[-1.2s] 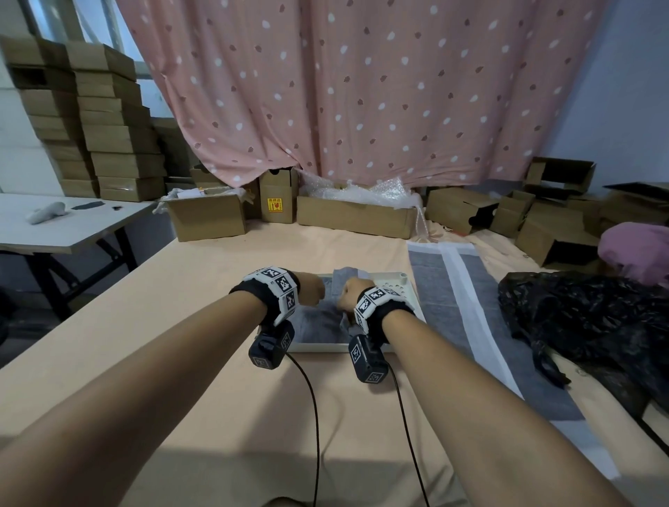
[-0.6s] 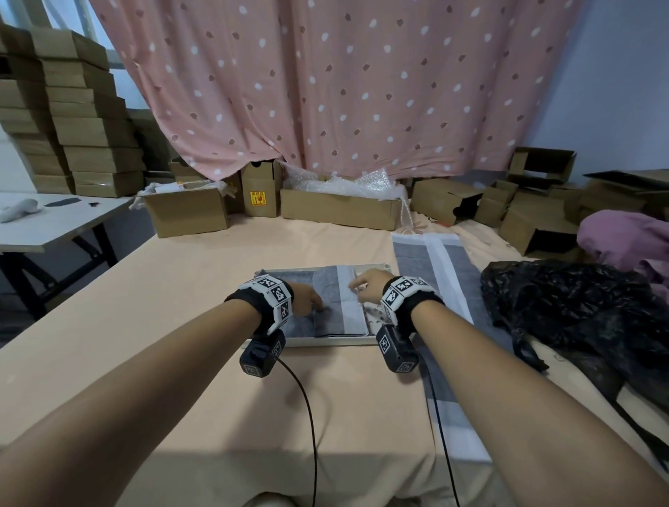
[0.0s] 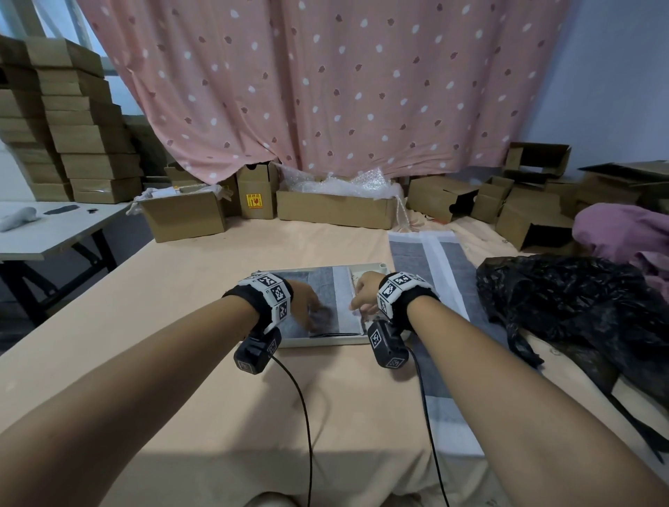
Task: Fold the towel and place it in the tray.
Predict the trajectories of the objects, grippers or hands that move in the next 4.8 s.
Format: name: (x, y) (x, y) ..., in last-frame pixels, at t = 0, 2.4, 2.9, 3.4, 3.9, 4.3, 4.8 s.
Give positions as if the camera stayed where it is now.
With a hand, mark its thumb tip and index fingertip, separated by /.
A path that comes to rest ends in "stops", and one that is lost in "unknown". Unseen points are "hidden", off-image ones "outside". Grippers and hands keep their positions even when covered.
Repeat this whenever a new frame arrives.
grey and white striped towel: (319, 303) (293, 301) (314, 299) (308, 302) stops
left hand: (312, 328)/(313, 311) (276, 288)/(278, 300) (297, 302)/(289, 302) (291, 309)/(276, 312) (260, 300)/(273, 302) (272, 295)/(284, 301) (277, 303)/(273, 303)
right hand: (347, 312)/(357, 302) (281, 292)/(296, 289) (326, 305)/(336, 303) (323, 309)/(338, 305) (339, 297)/(333, 298) (337, 310)/(321, 313) (339, 313)/(320, 314)

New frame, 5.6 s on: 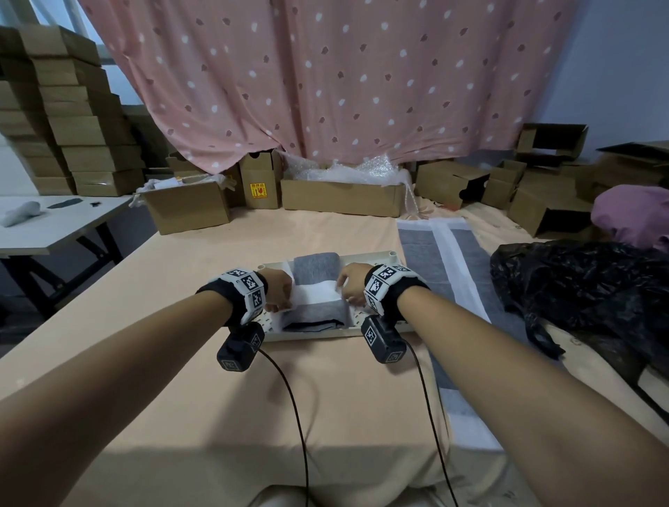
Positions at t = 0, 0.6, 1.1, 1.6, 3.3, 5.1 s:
left hand: (285, 302)/(277, 305) (275, 319)/(294, 305) (284, 307)/(298, 301) (283, 303)/(281, 303) (299, 304)/(306, 293) (293, 320)/(301, 297)
right hand: (348, 296)/(345, 294) (362, 320)/(340, 307) (349, 312)/(343, 310) (342, 321)/(351, 308) (343, 287)/(347, 283) (334, 292)/(332, 285)

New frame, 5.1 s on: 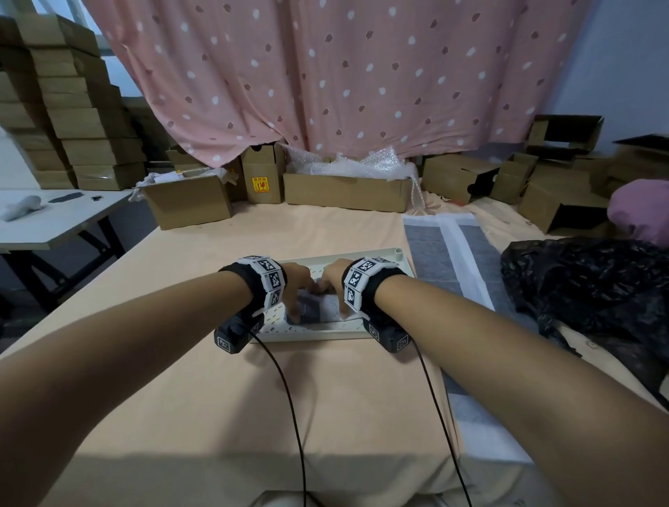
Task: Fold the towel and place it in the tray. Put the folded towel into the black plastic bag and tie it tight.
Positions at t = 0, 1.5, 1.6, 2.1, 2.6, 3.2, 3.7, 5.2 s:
grey and white striped towel: (319, 303) (323, 297) (323, 298) (318, 284) (382, 249) (594, 293) (655, 350) hidden
black plastic bag: (590, 290) (590, 290) (590, 290) (590, 290) (590, 290) (590, 290) (590, 290) (635, 291)
left hand: (296, 320)/(304, 296) (308, 305)/(285, 298) (308, 299)/(287, 294) (308, 282)/(291, 274) (369, 254)/(366, 251) (544, 294)/(511, 289) (577, 336)/(558, 317) (547, 250)/(551, 264)
right hand: (338, 291)/(336, 284) (330, 296)/(353, 290) (337, 294)/(356, 291) (323, 292)/(342, 291) (387, 257)/(396, 251) (634, 293)/(623, 293) outside unknown

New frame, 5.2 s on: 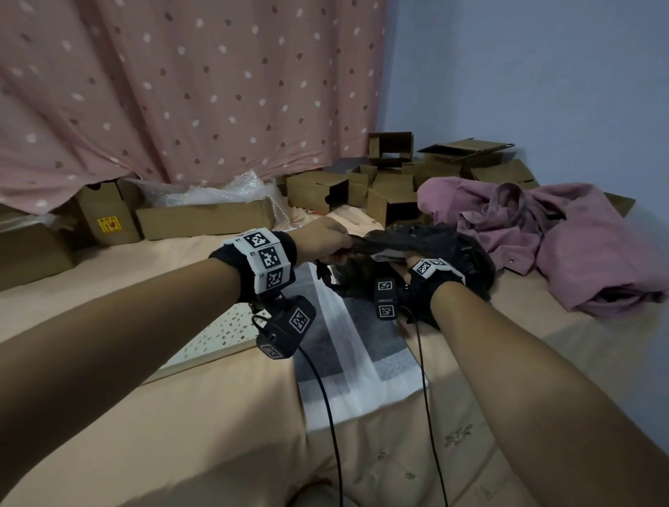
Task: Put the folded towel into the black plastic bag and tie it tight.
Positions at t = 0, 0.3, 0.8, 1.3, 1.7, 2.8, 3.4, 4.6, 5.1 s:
black plastic bag: (418, 261) (402, 260) (397, 268) (403, 277) (408, 280) (406, 269) (404, 262) (397, 264) (393, 266)
left hand: (345, 243)/(345, 254) (331, 246)/(333, 258) (341, 275)/(340, 288) (344, 297)/(345, 290) (326, 292)/(338, 286) (369, 303)/(371, 296) (365, 246)/(372, 240) (376, 223)/(378, 225) (380, 235)/(382, 237)

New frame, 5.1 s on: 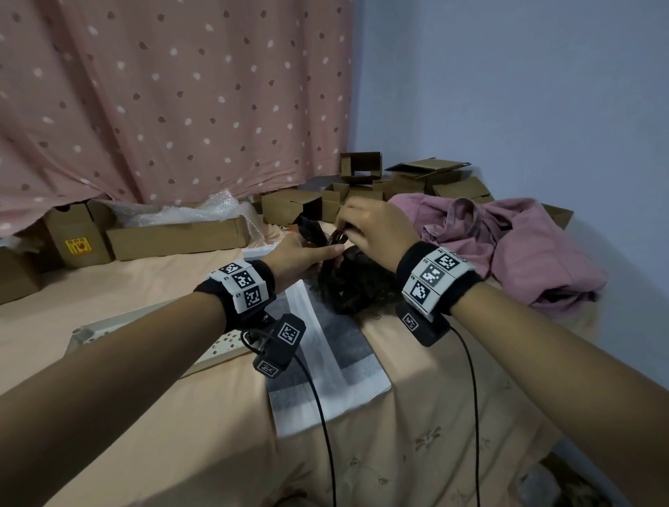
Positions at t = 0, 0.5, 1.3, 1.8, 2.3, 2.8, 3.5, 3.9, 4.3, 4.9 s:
black plastic bag: (355, 276) (350, 273) (354, 274) (359, 269) (369, 263) (372, 259) (378, 290) (380, 294) (376, 299) (370, 310)
left hand: (341, 248)/(344, 250) (331, 245)/(336, 239) (338, 243)/(337, 244) (324, 221)/(320, 245) (318, 232)/(307, 254) (302, 232)/(292, 253) (306, 264)/(287, 271) (370, 271)/(355, 252) (384, 293)/(376, 266) (370, 317)/(365, 293)
right hand: (346, 231)/(341, 229) (334, 260)/(324, 239) (340, 256)/(336, 238) (356, 219)/(352, 234) (404, 207)/(402, 227) (454, 205)/(445, 221) (446, 257)/(447, 270) (377, 241)/(385, 229) (387, 267)/(386, 263) (374, 300)/(373, 290)

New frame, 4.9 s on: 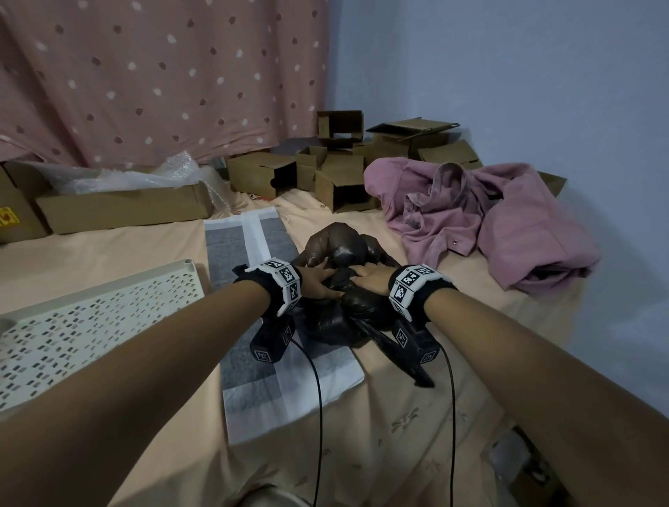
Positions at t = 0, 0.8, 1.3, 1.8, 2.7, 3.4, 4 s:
black plastic bag: (345, 290) (345, 294) (341, 295) (341, 308) (343, 300) (343, 301) (340, 293)
left hand: (343, 297)/(340, 270) (339, 298)/(338, 275) (338, 253)/(335, 224) (331, 286)/(344, 263) (334, 343)/(331, 286) (318, 290)/(319, 267) (327, 309)/(332, 301)
right hand: (349, 278)/(349, 266) (351, 282)/(347, 270) (348, 241)/(352, 222) (352, 285)/(353, 263) (350, 325)/(352, 278) (357, 291)/(358, 262) (351, 335)/(341, 292)

